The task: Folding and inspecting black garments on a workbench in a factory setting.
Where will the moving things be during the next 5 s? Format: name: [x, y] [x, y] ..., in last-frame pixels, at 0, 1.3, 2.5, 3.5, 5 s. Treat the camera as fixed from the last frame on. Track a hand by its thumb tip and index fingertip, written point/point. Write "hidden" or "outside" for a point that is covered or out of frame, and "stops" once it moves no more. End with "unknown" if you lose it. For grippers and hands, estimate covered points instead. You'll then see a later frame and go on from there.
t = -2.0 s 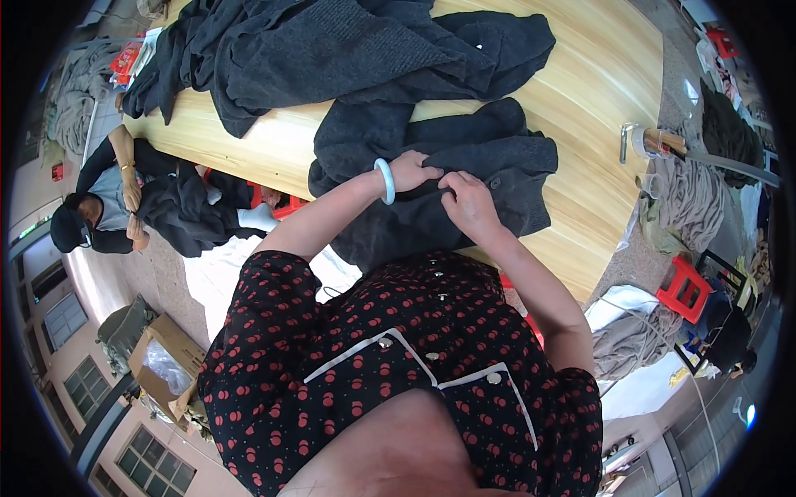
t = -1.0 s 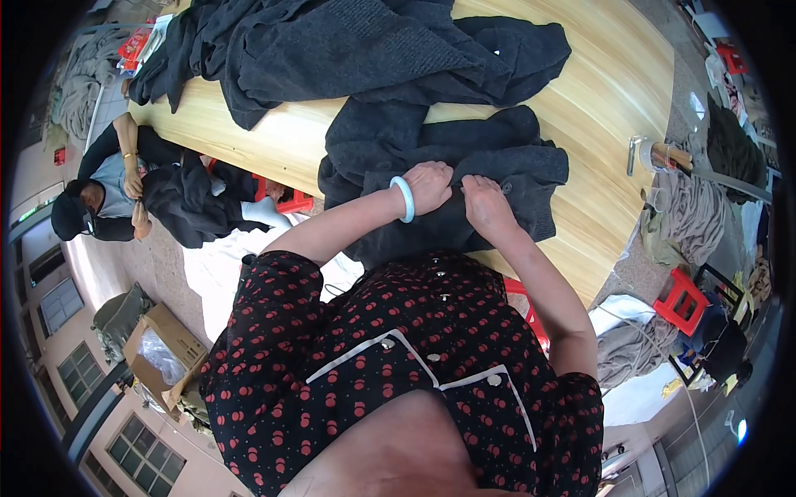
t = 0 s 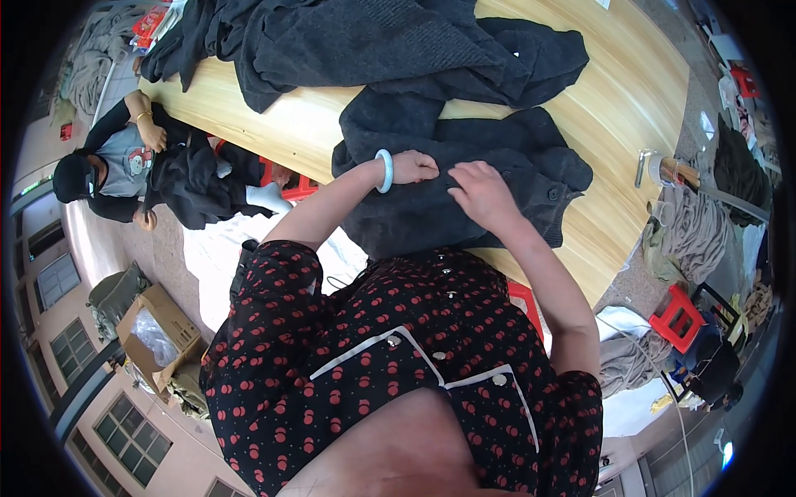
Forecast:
black buttoned cardigan: [454, 180] [455, 174] [435, 177] [293, 342] [243, 293]
black cardigan with small white tag: [532, 62] [532, 62] [532, 62] [460, 96] [483, 123]
left hand: [436, 175]/[433, 181] [450, 174]/[437, 174] [420, 223]/[432, 200] [233, 393]/[226, 379] [284, 81]/[268, 90]
right hand: [456, 188]/[455, 172] [459, 184]/[462, 173] [457, 247]/[451, 237] [454, 82]/[463, 66] [528, 131]/[528, 123]

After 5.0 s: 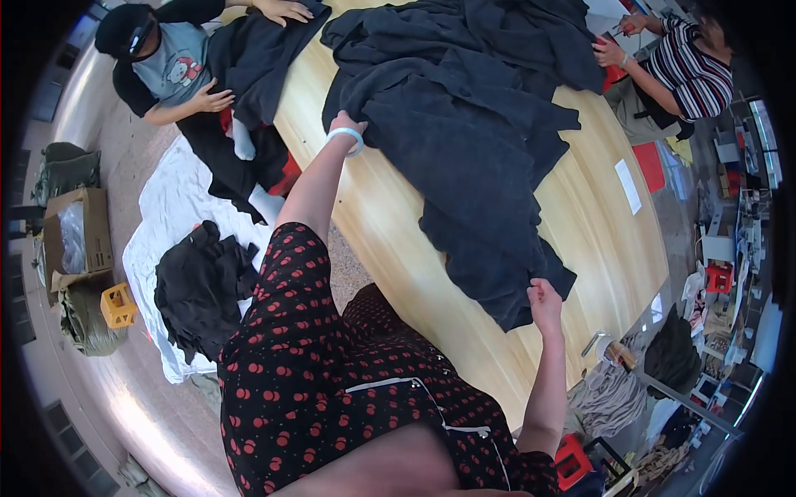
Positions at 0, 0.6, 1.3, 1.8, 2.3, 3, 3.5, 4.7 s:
black buttoned cardigan: [454, 149] [498, 152] [651, 304] [601, 341] [594, 342] [489, 287] stops
black cardigan with small white tag: [504, 267] [494, 138] stops
left hand: [366, 122]/[345, 117] [538, 100]/[532, 86] [597, 261]/[606, 237] unknown
right hand: [531, 288]/[533, 282] [524, 92]/[543, 47] unknown

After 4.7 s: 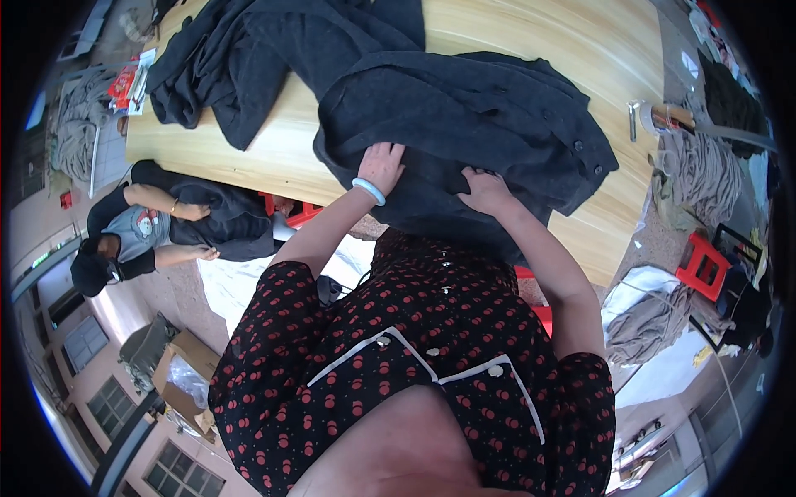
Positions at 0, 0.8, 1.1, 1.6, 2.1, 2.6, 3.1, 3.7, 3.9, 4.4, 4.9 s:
black buttoned cardigan: [460, 137] [484, 144] [512, 147] [500, 131] [537, 131] [494, 143] [470, 133] [477, 141] [482, 145] [490, 155] [512, 163]
left hand: [403, 163]/[403, 141] [401, 147]/[403, 137] [551, 133]/[551, 123] [574, 157]/[577, 149] [599, 137]/[595, 136] [578, 133]/[572, 133] [576, 165]/[562, 148] [583, 178]/[584, 167] [592, 173]/[583, 170] [551, 185]/[549, 172] [500, 202]/[502, 182]
right hand: [461, 192]/[467, 171] [533, 237]/[538, 236] [569, 233]/[570, 229] [555, 252]/[557, 252] [613, 169]/[617, 159] [594, 156]/[598, 141] [591, 167]/[592, 149] [599, 174]/[600, 167] [602, 176]/[596, 172] [628, 215]/[618, 199] [668, 242]/[655, 209]

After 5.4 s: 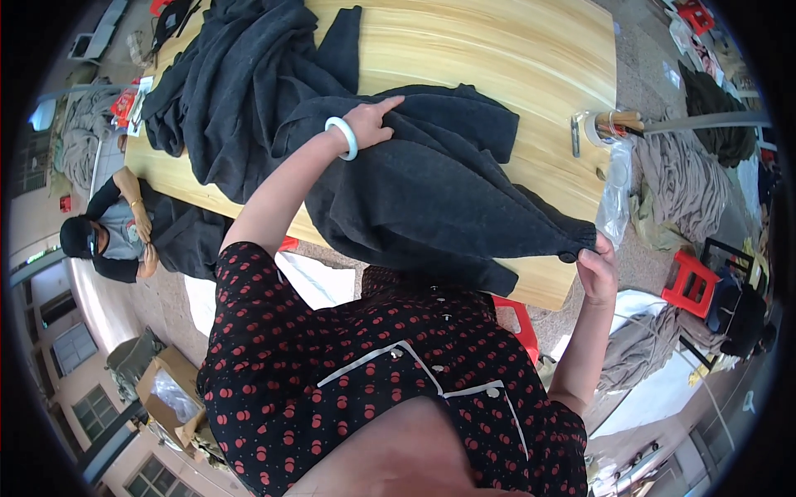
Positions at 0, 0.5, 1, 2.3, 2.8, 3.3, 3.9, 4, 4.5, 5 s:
black buttoned cardigan: [423, 193] [411, 192] [413, 168] [411, 177] [414, 176] [412, 173] [417, 179] [418, 179] [400, 178] [398, 177]
left hand: [390, 129]/[400, 98] [243, 195]/[251, 195] [380, 139]/[373, 128] [466, 157]/[452, 149] [465, 176]/[455, 165] [459, 168]/[454, 162] [463, 168]/[449, 161] [445, 154]/[424, 152] [423, 158]/[414, 151] [403, 164]/[409, 133]
right hand: [584, 255]/[570, 228] [609, 217]/[602, 197] [497, 162]/[498, 154] [471, 173]/[471, 168] [475, 171]/[479, 167] [476, 172]/[476, 171] [470, 169]/[471, 165] [463, 169]/[466, 164] [426, 193]/[426, 184] [420, 180]/[421, 177]

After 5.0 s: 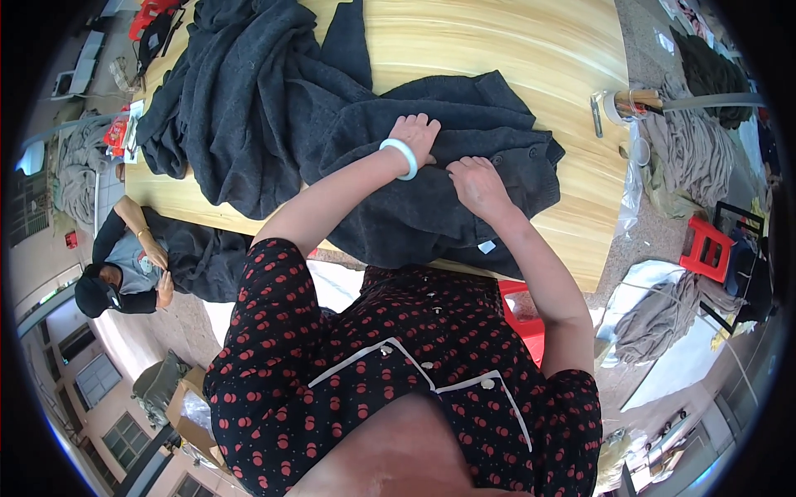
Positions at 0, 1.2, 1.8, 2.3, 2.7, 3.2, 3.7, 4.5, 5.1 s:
left hand: [431, 159]/[434, 126] [445, 164]/[438, 156] [452, 172]/[452, 168] [381, 151]/[379, 146] [389, 165]/[391, 153] [400, 152]/[399, 151] [405, 172]/[395, 170] [400, 178]/[392, 176] [398, 179]/[400, 174]
right hand: [454, 175]/[454, 172] [458, 161]/[459, 159] [468, 169]/[466, 163] [420, 180]/[425, 168] [408, 198]/[415, 188] [413, 172]/[409, 164] [418, 173]/[421, 169] [414, 176]/[412, 164] [419, 175]/[417, 169]

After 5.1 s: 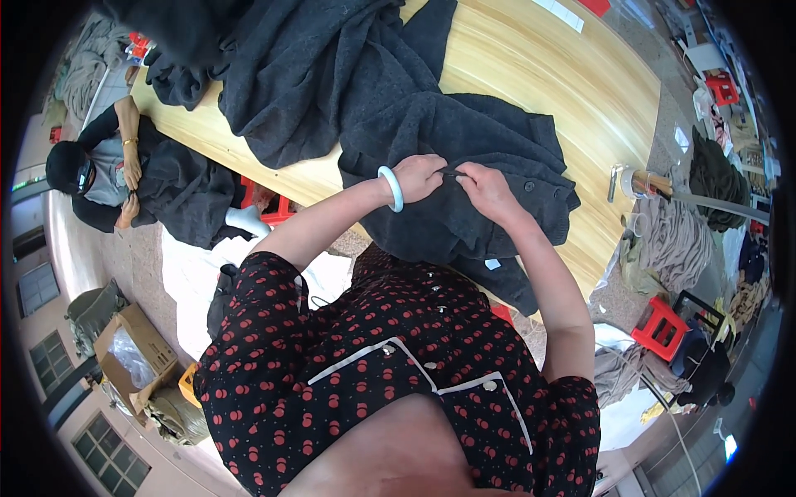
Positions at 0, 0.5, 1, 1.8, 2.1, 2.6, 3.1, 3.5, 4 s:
black buttoned cardigan: [454, 180] [463, 192] [430, 287] [193, 426] [246, 348] hidden hidden hidden hidden
black cardigan with small white tag: [396, 68] [396, 68] [396, 68] [396, 68] [396, 68] [431, 138] [431, 135] [410, 130] [432, 155]
left hand: [439, 176]/[442, 172] [461, 211]/[464, 199] [419, 305]/[429, 301] [194, 386]/[195, 379] [316, 261]/[319, 258] [374, 173]/[360, 166] [395, 133]/[391, 126] [425, 182]/[424, 178] [412, 262]/[417, 250]
right hand: [462, 179]/[460, 173] [477, 210]/[475, 199] [407, 375]/[391, 363] [392, 254]/[384, 243] [451, 158]/[457, 141] [395, 226]/[387, 218] [393, 96]/[402, 84] [378, 53]/[374, 51] [515, 132]/[497, 112]

